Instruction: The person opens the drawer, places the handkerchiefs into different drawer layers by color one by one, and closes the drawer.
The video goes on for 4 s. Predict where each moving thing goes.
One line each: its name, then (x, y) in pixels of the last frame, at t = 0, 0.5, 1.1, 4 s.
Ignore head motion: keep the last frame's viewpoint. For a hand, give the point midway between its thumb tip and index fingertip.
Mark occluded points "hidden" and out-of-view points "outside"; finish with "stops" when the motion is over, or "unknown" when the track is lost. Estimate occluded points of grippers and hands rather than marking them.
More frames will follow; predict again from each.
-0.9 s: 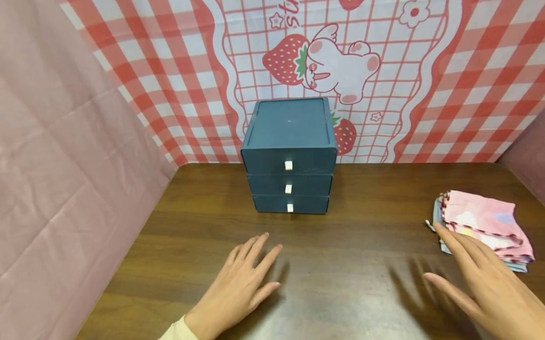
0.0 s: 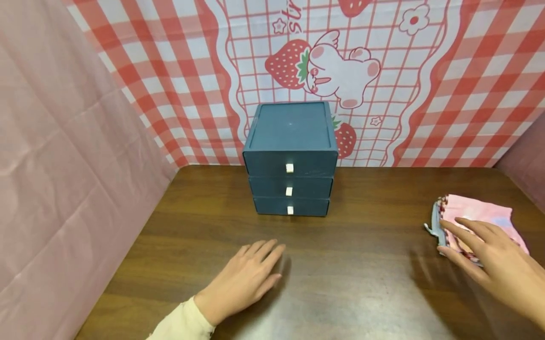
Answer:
teal drawer with white tab: (291, 207) (291, 207) (291, 207) (291, 218)
pink folded handkerchief: (481, 219) (481, 219) (481, 219) (488, 229)
left hand: (288, 259) (292, 243) (297, 227) (296, 237)
right hand: (442, 235) (453, 228) (463, 225) (502, 203)

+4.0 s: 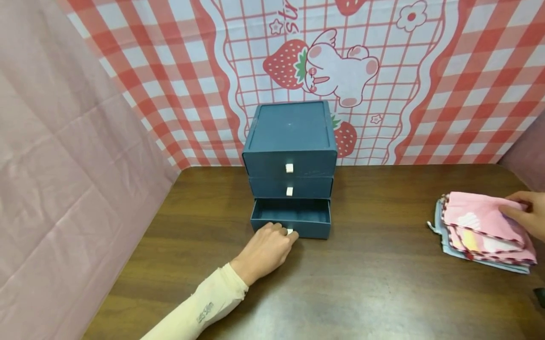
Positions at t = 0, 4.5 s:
teal drawer with white tab: (291, 218) (284, 246)
pink folded handkerchief: (489, 227) (440, 224)
left hand: (297, 237) (292, 302)
right hand: (506, 200) (470, 198)

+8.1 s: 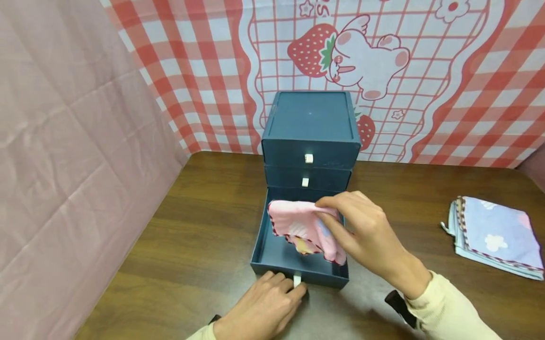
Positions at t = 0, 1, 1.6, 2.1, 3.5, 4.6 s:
pink folded handkerchief: (307, 229) (302, 234) (307, 238) (306, 239) (307, 239) (317, 201)
left hand: (307, 296) (307, 295) (307, 296) (307, 296) (308, 295) (311, 285)
right hand: (320, 213) (315, 216) (318, 214) (319, 213) (331, 231) (348, 271)

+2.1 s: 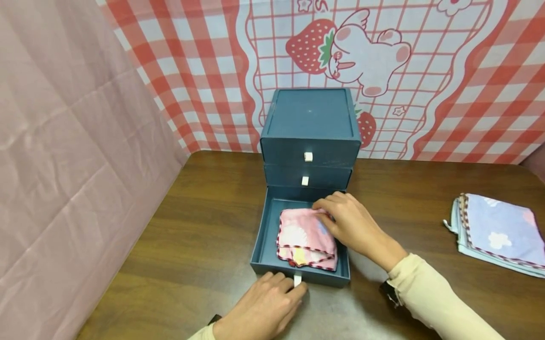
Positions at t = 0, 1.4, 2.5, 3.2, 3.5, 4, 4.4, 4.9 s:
teal drawer with white tab: (301, 239) (302, 240) (305, 236) (304, 223) (305, 217) (306, 212) (306, 208) (307, 204)
pink folded handkerchief: (307, 239) (307, 239) (316, 200) stops
left hand: (308, 296) (309, 295) (311, 285) (310, 253) (312, 243) (313, 232) (314, 227) (315, 221)
right hand: (319, 212) (332, 231) (349, 272) (343, 242) (349, 235) (406, 233) (452, 209) (475, 200)

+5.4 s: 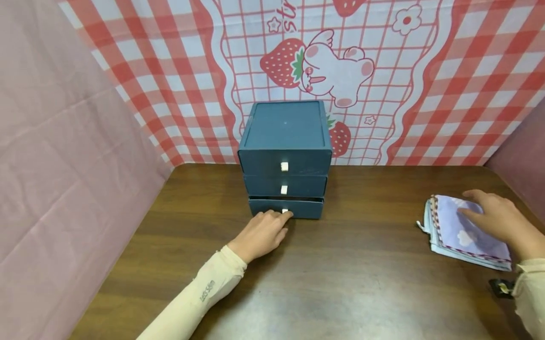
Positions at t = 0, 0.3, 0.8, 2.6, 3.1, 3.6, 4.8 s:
teal drawer with white tab: (285, 186) (285, 186) (285, 186) (285, 188) (285, 191) (284, 195) (284, 204)
left hand: (295, 220) (295, 219) (295, 216) (295, 200) (295, 205) (296, 211) (293, 238)

